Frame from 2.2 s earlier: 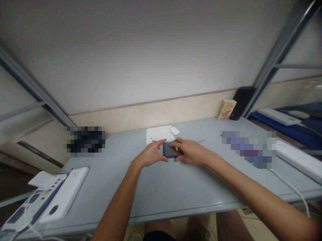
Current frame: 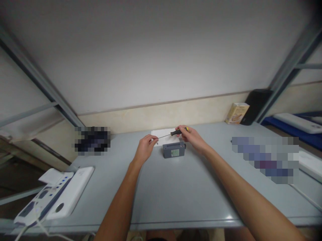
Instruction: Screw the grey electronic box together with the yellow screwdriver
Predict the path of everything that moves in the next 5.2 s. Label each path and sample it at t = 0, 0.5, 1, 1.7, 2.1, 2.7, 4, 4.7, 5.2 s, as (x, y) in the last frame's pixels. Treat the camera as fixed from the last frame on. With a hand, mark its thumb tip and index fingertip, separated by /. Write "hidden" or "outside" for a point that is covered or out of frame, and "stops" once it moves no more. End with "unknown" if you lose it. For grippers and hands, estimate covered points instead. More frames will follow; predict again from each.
yellow and black screwdriver: (175, 133) (192, 126) (197, 128) (194, 130) (187, 130) (195, 122) (174, 133) (175, 131) (175, 129)
left hand: (158, 140)/(159, 141) (175, 147)/(173, 132) (179, 149)/(181, 144) (179, 150)/(182, 146) (179, 151)/(182, 147) (179, 151)/(183, 146) (157, 140)/(159, 141) (156, 137)/(158, 137) (158, 136)/(159, 135)
right hand: (180, 126)/(175, 131) (199, 114)/(197, 117) (199, 116)/(199, 121) (188, 123)/(192, 124) (190, 121)/(183, 118) (202, 113)/(199, 117) (179, 128)/(178, 128) (180, 127)/(178, 126) (182, 125)/(179, 123)

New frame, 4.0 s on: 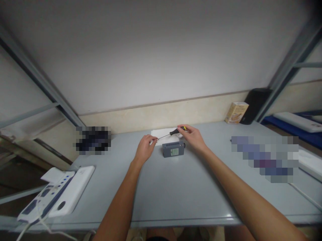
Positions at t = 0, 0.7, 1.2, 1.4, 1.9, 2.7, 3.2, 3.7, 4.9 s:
yellow and black screwdriver: (174, 133) (174, 130) (174, 129) (176, 126) (182, 129) (183, 133) (180, 129) stops
left hand: (157, 140)/(159, 140) (155, 137)/(158, 137) (158, 136)/(159, 135) (159, 136)/(159, 136) (164, 142)/(164, 144) (159, 143)/(161, 145) (163, 141)/(162, 145) (162, 138)/(163, 143) (163, 139)/(165, 141)
right hand: (178, 128)/(177, 127) (180, 126)/(178, 125) (181, 125)/(179, 123) (184, 123)/(181, 121) (189, 122)/(186, 122) (188, 127)/(185, 125) (186, 123)/(184, 122) stops

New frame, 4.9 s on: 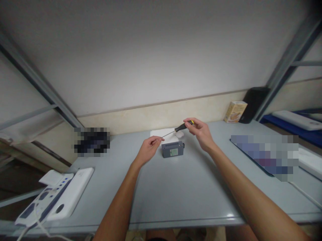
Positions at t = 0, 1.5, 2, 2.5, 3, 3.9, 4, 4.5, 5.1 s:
grey electronic box: (173, 151) (174, 151) (174, 150) (174, 150) (174, 150) (174, 150) (174, 150) (174, 150) (175, 157)
yellow and black screwdriver: (179, 129) (172, 129) (173, 135) (171, 136) (172, 135) (173, 134) (173, 134) (183, 124) (188, 123)
left hand: (162, 140)/(164, 142) (166, 147)/(166, 145) (154, 143)/(156, 142) (155, 143)/(157, 143) (156, 142)/(158, 142) (156, 141)/(157, 142) (156, 142)/(158, 143) (168, 150)/(166, 143) (169, 144)/(168, 155)
right hand: (185, 123)/(184, 122) (170, 121)/(172, 121) (177, 129)/(176, 129) (175, 131)/(174, 131) (176, 129)/(175, 130) (178, 128)/(176, 128) (178, 128)/(176, 128) (190, 120)/(188, 120) (197, 118)/(194, 119)

